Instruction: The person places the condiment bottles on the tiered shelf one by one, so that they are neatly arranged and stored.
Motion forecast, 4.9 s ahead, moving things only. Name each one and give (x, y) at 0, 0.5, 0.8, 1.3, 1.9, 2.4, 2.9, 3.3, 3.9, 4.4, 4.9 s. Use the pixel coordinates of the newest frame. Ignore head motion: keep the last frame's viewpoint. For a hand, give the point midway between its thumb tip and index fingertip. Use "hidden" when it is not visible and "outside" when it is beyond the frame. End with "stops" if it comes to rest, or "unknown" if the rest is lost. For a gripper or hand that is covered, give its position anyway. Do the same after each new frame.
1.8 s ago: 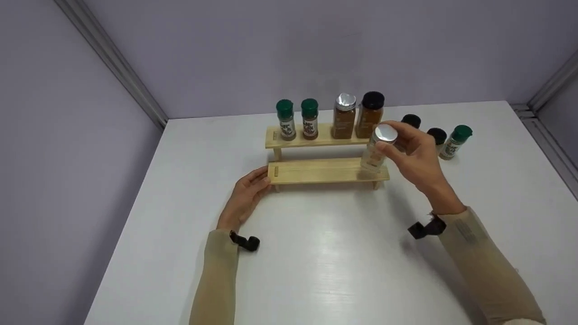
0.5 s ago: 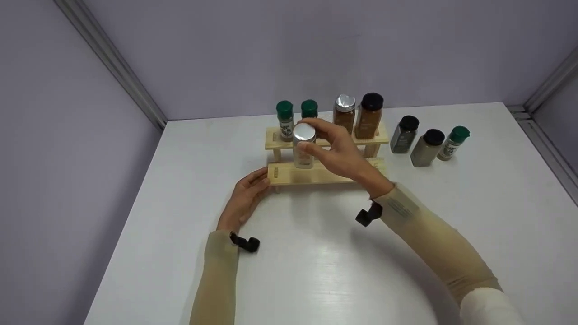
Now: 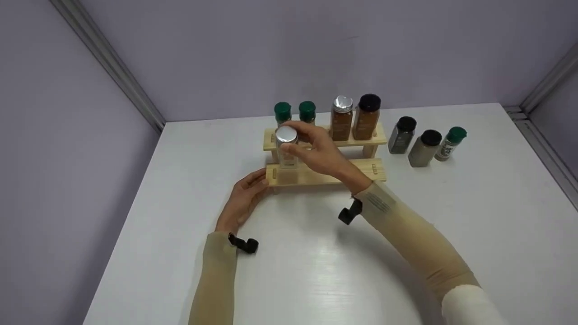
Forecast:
silver-capped jar of white seasoning: (287, 148) (283, 158) stops
right hand: (281, 136) (278, 148) (278, 151) (282, 147) (327, 145) (388, 132) (437, 113) (450, 111) (451, 128) (450, 133) (455, 128)

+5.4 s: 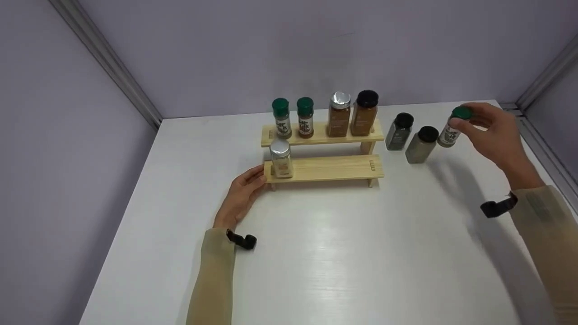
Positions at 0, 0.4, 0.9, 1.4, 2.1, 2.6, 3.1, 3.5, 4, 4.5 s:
small green-capped spice bottle: (454, 126) (446, 126) (423, 128) (395, 132) (350, 136) (332, 138) (318, 147) (311, 154) stops
right hand: (453, 116) (444, 115) (422, 116) (394, 120) (348, 125) (330, 127) (315, 136) (307, 143) (304, 146) (316, 139)

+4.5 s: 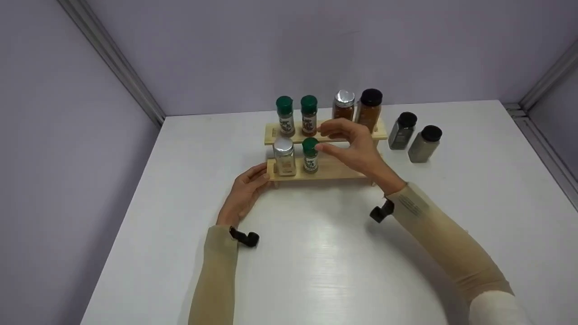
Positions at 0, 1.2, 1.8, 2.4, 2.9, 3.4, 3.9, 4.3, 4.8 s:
black-capped jar of beige powder: (424, 144) (424, 144) (424, 144) (425, 144) (425, 144) (430, 142) (435, 136) (425, 135) (401, 134)
right hand: (319, 137) (401, 122) (425, 123) (427, 130) (426, 135) (430, 132) (432, 124) (423, 123) (399, 123)

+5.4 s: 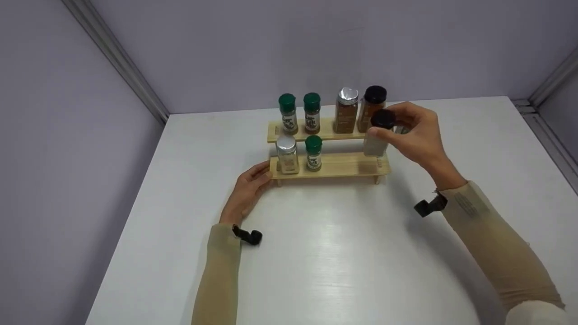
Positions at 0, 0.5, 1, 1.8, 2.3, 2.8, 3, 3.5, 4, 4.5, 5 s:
black-capped jar of beige powder: (378, 134) (361, 142) (348, 150) stops
black-capped jar of dark green herbs: (408, 127) (408, 127) (408, 127) (408, 127) (408, 127) (408, 127) (408, 127) (406, 128) (410, 122) (422, 112) (418, 117)
right hand: (376, 123) (358, 131) (347, 139) (353, 141) (390, 134) (407, 126) (409, 120) (408, 114) (411, 109) (421, 99) (418, 102)

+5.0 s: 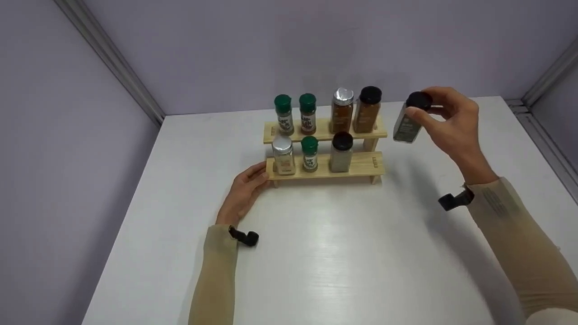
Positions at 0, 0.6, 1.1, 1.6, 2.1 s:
black-capped jar of dark green herbs: (412, 117) (388, 128) (378, 135) (369, 145) (367, 151)
right hand: (412, 102) (388, 114) (378, 123) (370, 132) (367, 139)

